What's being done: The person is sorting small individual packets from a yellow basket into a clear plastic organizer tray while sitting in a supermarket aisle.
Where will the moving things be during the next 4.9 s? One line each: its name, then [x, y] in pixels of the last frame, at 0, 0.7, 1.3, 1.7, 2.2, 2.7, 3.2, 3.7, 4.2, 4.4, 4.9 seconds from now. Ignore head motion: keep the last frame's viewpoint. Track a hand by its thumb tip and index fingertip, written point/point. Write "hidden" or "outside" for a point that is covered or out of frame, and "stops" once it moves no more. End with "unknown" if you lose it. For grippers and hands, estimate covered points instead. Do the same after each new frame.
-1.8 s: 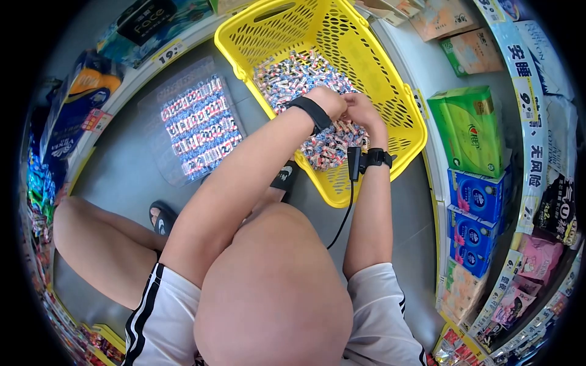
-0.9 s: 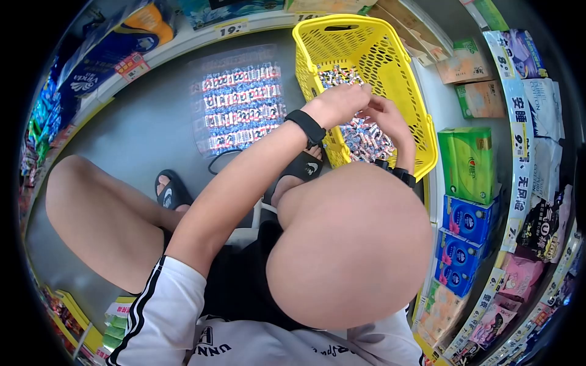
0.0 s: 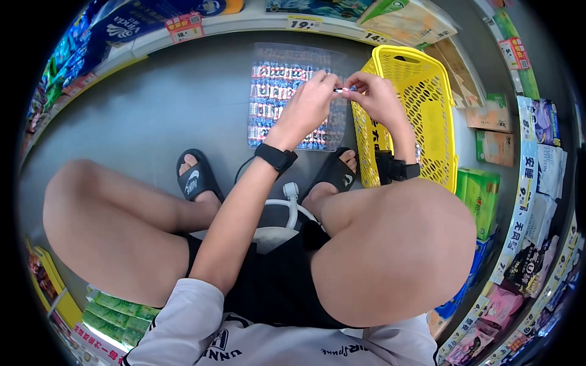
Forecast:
small blue and white wrapped candy: [343, 90] [287, 98] [274, 108] stops
left hand: [338, 92]/[338, 84] [291, 106]/[285, 101] [273, 130]/[267, 112] [272, 130]/[267, 110] [275, 131]/[268, 111] [274, 130]/[271, 111] stops
right hand: [343, 92]/[349, 85] [288, 98]/[287, 90] [275, 104]/[274, 94] [276, 107]/[279, 99] [275, 107]/[277, 101] [275, 109]/[277, 102] [274, 108]/[277, 101] [278, 105]/[280, 98] stops

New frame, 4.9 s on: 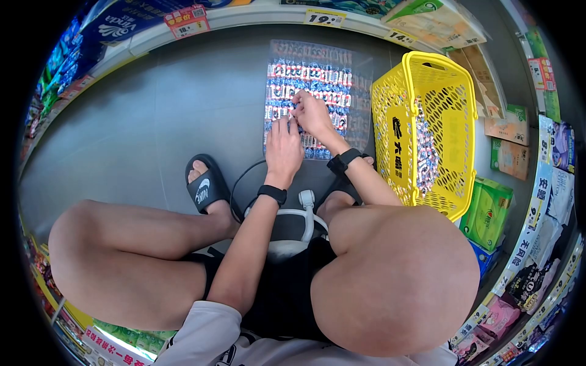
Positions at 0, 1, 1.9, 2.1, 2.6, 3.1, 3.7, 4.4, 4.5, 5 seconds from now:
small blue and white wrapped candy: hidden hidden hidden hidden hidden hidden hidden [419, 130] [407, 123] [353, 98]
left hand: [294, 134]/[292, 116] [388, 134]/[387, 127] [429, 158]/[427, 156] [429, 157]/[427, 155] [415, 162]/[414, 154] [420, 164]/[417, 157] [421, 152]/[424, 155] [421, 136]/[427, 123] [410, 132]/[413, 117] [357, 110]/[351, 96]
right hand: [296, 108]/[296, 99] [392, 110]/[389, 100] [420, 157]/[421, 152] [419, 159]/[415, 153] [403, 163]/[404, 155] [416, 166]/[419, 160] [433, 154]/[432, 145] [427, 118]/[423, 105] [420, 112]/[415, 101] [352, 96]/[352, 91]

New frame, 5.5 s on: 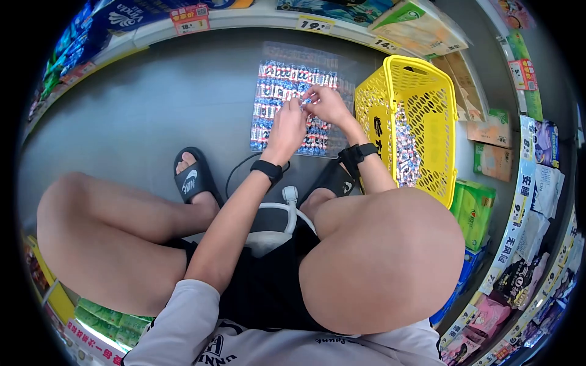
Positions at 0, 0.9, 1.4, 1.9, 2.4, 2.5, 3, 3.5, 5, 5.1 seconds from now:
small blue and white wrapped candy: [305, 102] [284, 110] [284, 110] [283, 109] [284, 110] [283, 109] [282, 108] hidden hidden hidden
left hand: [302, 109]/[298, 101] [282, 132]/[281, 114] [283, 131]/[280, 114] [286, 131]/[282, 113] [289, 130]/[283, 112] [290, 130]/[283, 112] [290, 128]/[285, 113] [325, 118]/[321, 109] [408, 165]/[407, 162] [404, 166]/[402, 161]
right hand: [306, 102]/[306, 94] [283, 111]/[285, 101] [284, 110]/[285, 104] [285, 109]/[285, 103] [288, 107]/[286, 101] [289, 107]/[287, 102] [288, 106]/[286, 102] [322, 100]/[315, 91] [414, 158]/[412, 151] [410, 162]/[408, 154]

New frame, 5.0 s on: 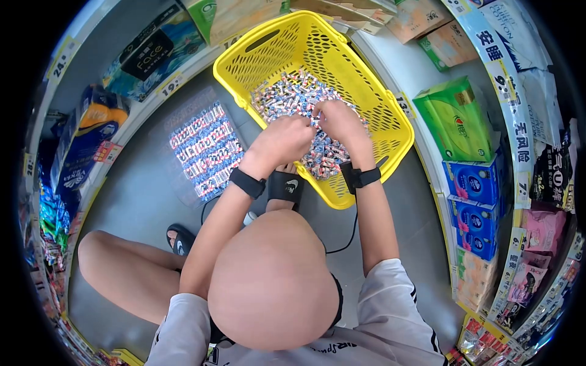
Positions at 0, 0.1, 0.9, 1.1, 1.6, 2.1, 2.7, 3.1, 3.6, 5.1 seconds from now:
small blue and white wrapped candy: hidden hidden hidden hidden hidden hidden hidden [220, 122] [203, 156] [200, 158]
left hand: [306, 137]/[305, 133] [307, 138]/[303, 135] [315, 129]/[320, 124] [309, 131]/[312, 128] [313, 132]/[314, 129] [313, 123]/[320, 121] [262, 101]/[266, 92] [219, 125]/[209, 120] [207, 162]/[199, 155] [208, 176]/[200, 164]
right hand: [325, 117]/[318, 113] [328, 123]/[321, 117] [331, 131]/[328, 123] [325, 133]/[323, 125] [317, 137]/[316, 126] [324, 120]/[322, 110] [276, 99]/[276, 87] [222, 123]/[219, 114] [204, 151]/[205, 146] [204, 156]/[201, 152]

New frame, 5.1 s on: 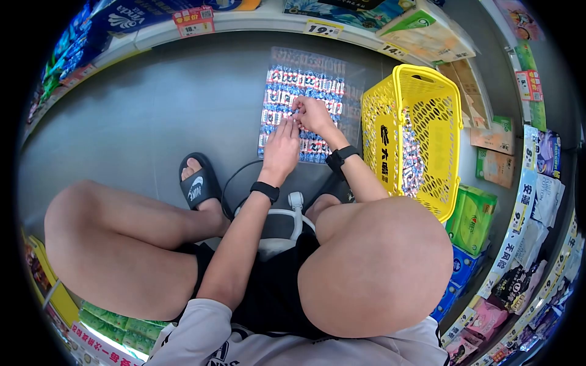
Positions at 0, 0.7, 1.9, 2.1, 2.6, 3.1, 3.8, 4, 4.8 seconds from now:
left hand: [294, 137]/[293, 119] [293, 137]/[292, 120] [293, 138]/[293, 120] [294, 138]/[294, 122] [296, 139]/[294, 121] [303, 139]/[302, 129] [396, 162]/[391, 157] [413, 170]/[411, 164] [410, 165]/[411, 163]
right hand: [296, 113]/[295, 108] [298, 116]/[295, 109] [297, 115]/[296, 107] [297, 115]/[295, 106] [296, 116]/[295, 108] [307, 118]/[303, 113] [399, 137]/[398, 131] [421, 147]/[421, 141] [403, 170]/[407, 163]

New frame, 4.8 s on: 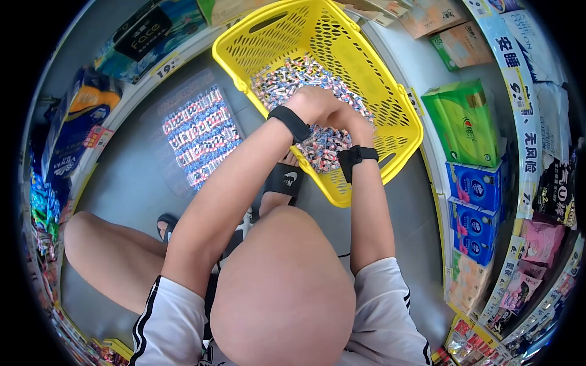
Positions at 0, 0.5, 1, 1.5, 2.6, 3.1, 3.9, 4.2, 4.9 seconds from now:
small blue and white wrapped candy: hidden hidden hidden hidden [207, 113] [193, 143] [201, 145] stops
left hand: [320, 113]/[322, 111] [320, 114]/[322, 110] [320, 117]/[323, 114] [320, 115]/[323, 111] [212, 126]/[198, 125] [200, 150]/[189, 149] [202, 161]/[197, 152] stops
right hand: [322, 122]/[327, 111] [312, 126]/[317, 115] [325, 120]/[327, 115] [329, 113]/[327, 104] [208, 113]/[207, 106] [196, 145]/[195, 136] [204, 139]/[200, 132] [203, 139]/[202, 132] [205, 141]/[206, 137]

